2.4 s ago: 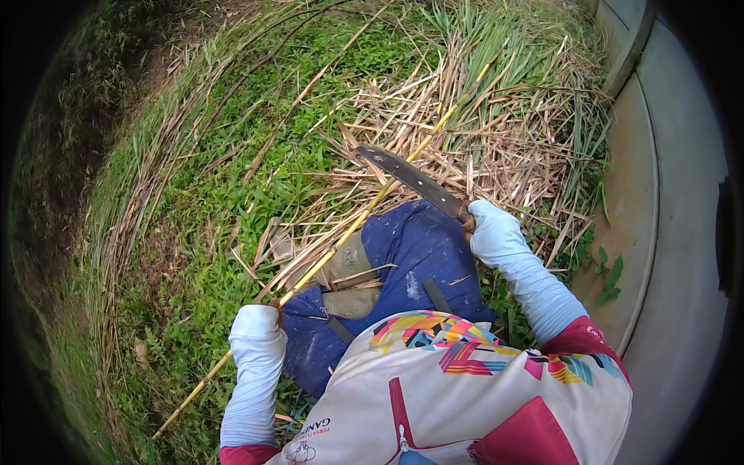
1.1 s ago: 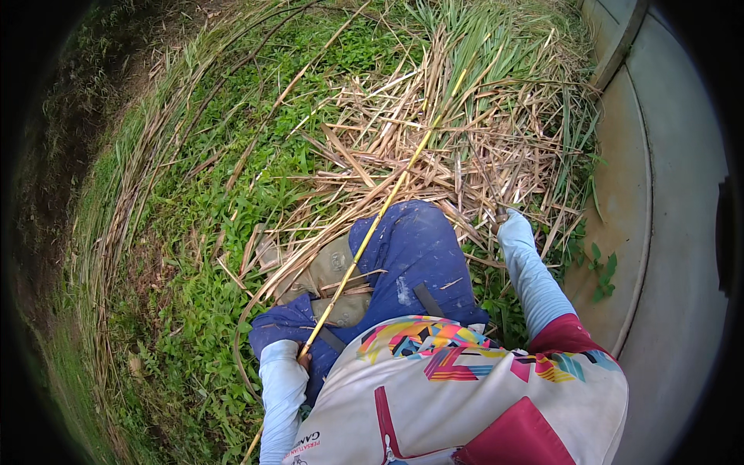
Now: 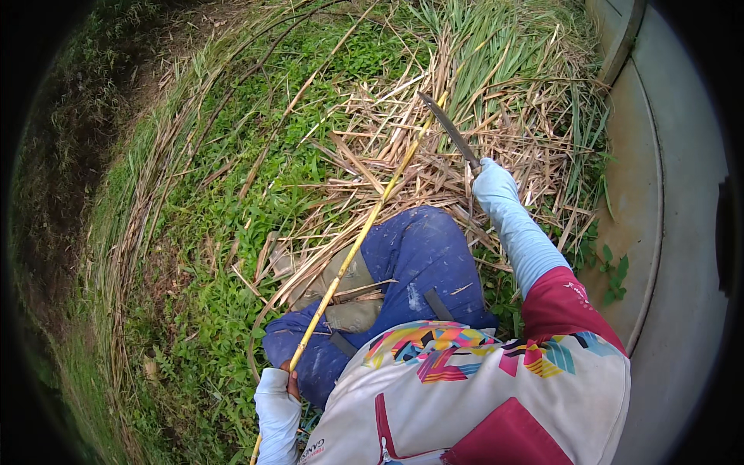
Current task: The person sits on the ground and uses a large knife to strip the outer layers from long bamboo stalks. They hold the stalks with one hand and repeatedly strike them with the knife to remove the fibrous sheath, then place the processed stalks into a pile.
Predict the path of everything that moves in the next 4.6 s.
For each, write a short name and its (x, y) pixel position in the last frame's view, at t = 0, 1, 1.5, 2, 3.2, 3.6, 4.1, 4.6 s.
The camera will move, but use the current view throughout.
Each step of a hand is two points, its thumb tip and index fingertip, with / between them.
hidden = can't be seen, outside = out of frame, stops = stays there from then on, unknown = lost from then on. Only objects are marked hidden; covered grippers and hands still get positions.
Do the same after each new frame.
large knife with wooden handle: (455, 136) (435, 175) (397, 220) (447, 184) (442, 172) (472, 152) (447, 190) (434, 192)
yellow stripped bamboo stalk: (352, 252) (346, 259) (335, 259) (366, 253) (385, 246) (381, 251) (365, 259) (367, 247)
left hand: (290, 374)/(288, 367) (263, 375)/(263, 368) (259, 376)/(256, 371) (338, 325)/(323, 301) (327, 341)/(329, 341) (312, 361)/(316, 366) (278, 404)/(267, 404) (334, 310)/(323, 309)
right hand: (478, 178)/(479, 170) (475, 207)/(476, 198) (455, 242)/(455, 230) (478, 222)/(481, 212) (478, 209)/(481, 202) (500, 194)/(501, 187) (488, 221)/(485, 213) (477, 222)/(473, 213)

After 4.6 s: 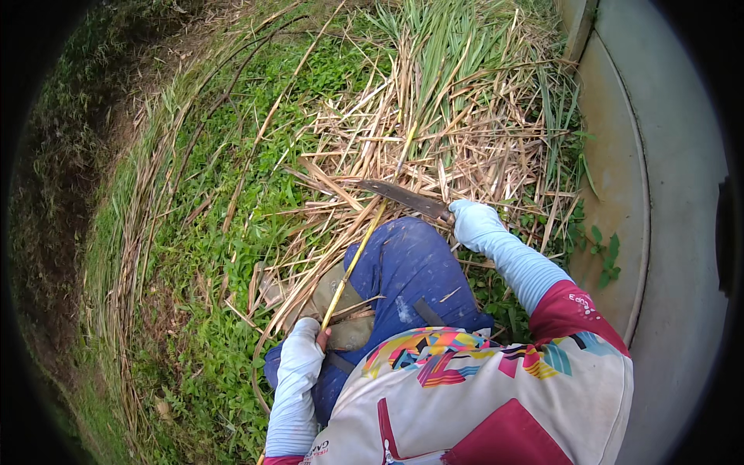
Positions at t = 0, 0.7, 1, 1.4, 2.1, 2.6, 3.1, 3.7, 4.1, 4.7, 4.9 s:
large knife with wooden handle: (413, 200) (475, 196) stops
yellow stripped bamboo stalk: (352, 265) (362, 270) (349, 296) (273, 449) outside outside hidden hidden hidden hidden hidden
tan bamboo stalk with dry sheath: (267, 121) (267, 121) (267, 121) (267, 121) (267, 121) (267, 121) (267, 121) (267, 121) (267, 121) (262, 171) (258, 168)
left hand: (328, 331)/(317, 331) (318, 356)/(316, 343) (298, 399)/(296, 388) outside (276, 455)/(286, 446) (297, 463)/(299, 458) outside (231, 388)/(210, 391) (246, 306)/(234, 304) (223, 270)/(220, 272) (222, 277)/(219, 279)
right hand: (459, 224)/(454, 215) (479, 234)/(492, 222) (422, 199)/(417, 169) (395, 176)/(394, 178) (317, 367)/(299, 376) (342, 359)/(318, 360) (375, 306)/(360, 302) (369, 393)/(268, 354) (254, 400)/(229, 444) (229, 283)/(215, 297) (223, 280)/(211, 295)

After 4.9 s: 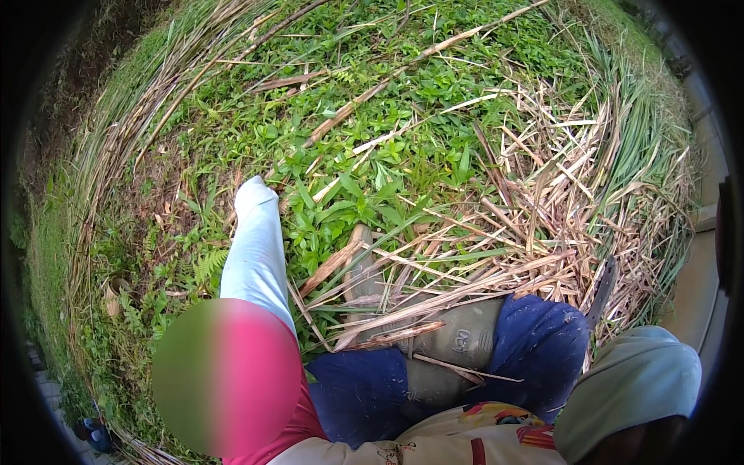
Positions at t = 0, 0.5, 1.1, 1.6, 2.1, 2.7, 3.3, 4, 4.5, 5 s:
tan bamboo stalk with dry sheath: (389, 79) (423, 70) (589, 254) (614, 155) (600, 207) (573, 286) (517, 321) (551, 319) (521, 220) (540, 263)
left hand: (269, 190)/(262, 189) (276, 189)/(267, 192) (281, 452)/(264, 456) (242, 444)/(237, 433) (203, 448)/(213, 453) outside outside (348, 454)/(345, 448) (514, 293)/(515, 275) (447, 376)/(451, 358)

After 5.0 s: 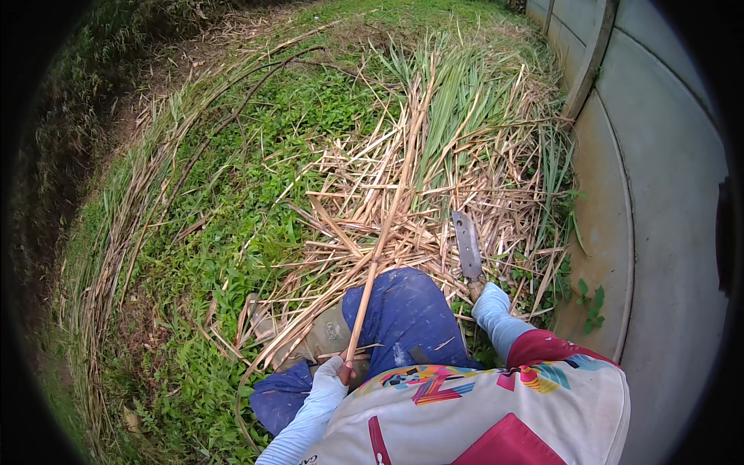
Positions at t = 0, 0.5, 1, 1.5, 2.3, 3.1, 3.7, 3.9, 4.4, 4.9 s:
large knife with wooden handle: (468, 253) (475, 261) (466, 145) (531, 21) hidden (541, 25) (464, 196) (489, 210) hidden hidden
tan bamboo stalk with dry sheath: (377, 256) (385, 216) (386, 240) (385, 247) (383, 253) (382, 251) (367, 248) (372, 257) (352, 346) (267, 429)
left hand: (347, 363)/(350, 352) (376, 234)/(376, 233) (344, 333)/(349, 333) (341, 356)/(341, 358) (338, 365)/(337, 357) (338, 367)/(334, 359) (328, 376)/(328, 367) (324, 388)/(324, 379) (335, 391)/(333, 387) outside
right hand: (479, 305)/(487, 298) (469, 307)/(478, 293) (470, 182)/(471, 172) (511, 26)/(515, 15) unknown

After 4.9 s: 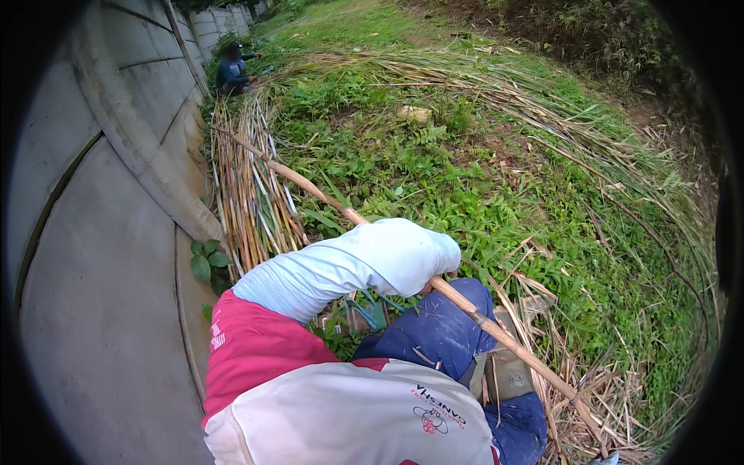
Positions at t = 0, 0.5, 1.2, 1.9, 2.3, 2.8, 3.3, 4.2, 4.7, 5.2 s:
tan bamboo stalk with dry sheath: (448, 291) hidden hidden (676, 364) (553, 428) (556, 417) (572, 390) (554, 392) (540, 374) (560, 379)
right hand: (611, 447)/(615, 448) (641, 446)/(640, 446) unknown

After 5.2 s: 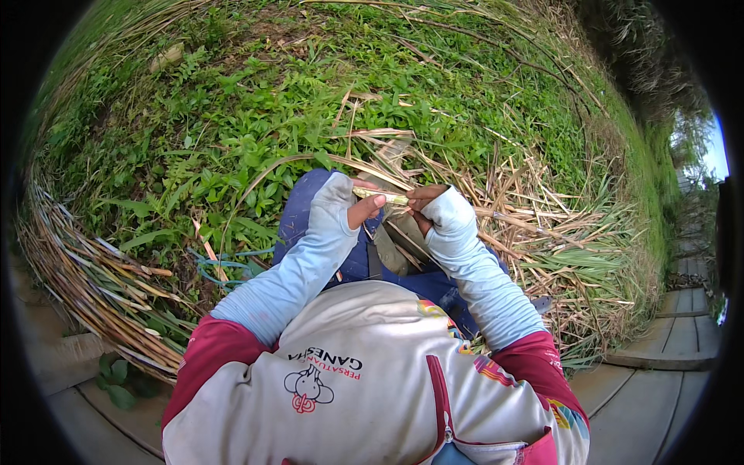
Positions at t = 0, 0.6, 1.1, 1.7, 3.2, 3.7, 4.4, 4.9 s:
tan bamboo stalk with dry sheath: (486, 214) (478, 197) (494, 211) (511, 219) (499, 193) (482, 192) (498, 203) (444, 225)
left hand: (382, 197)/(373, 188) (375, 177)/(353, 162) (376, 189)/(362, 170) (380, 205)/(375, 183) (359, 166)/(359, 132) (358, 148)/(356, 147) (364, 165)/(362, 149) (355, 212)/(349, 192)
right hand: (413, 218)/(412, 205) (479, 169)/(491, 146) (426, 198)/(434, 194) (435, 208)/(445, 202) (425, 177)/(433, 166) (401, 174)/(403, 171) (396, 177)/(405, 166) (360, 217)/(376, 207)

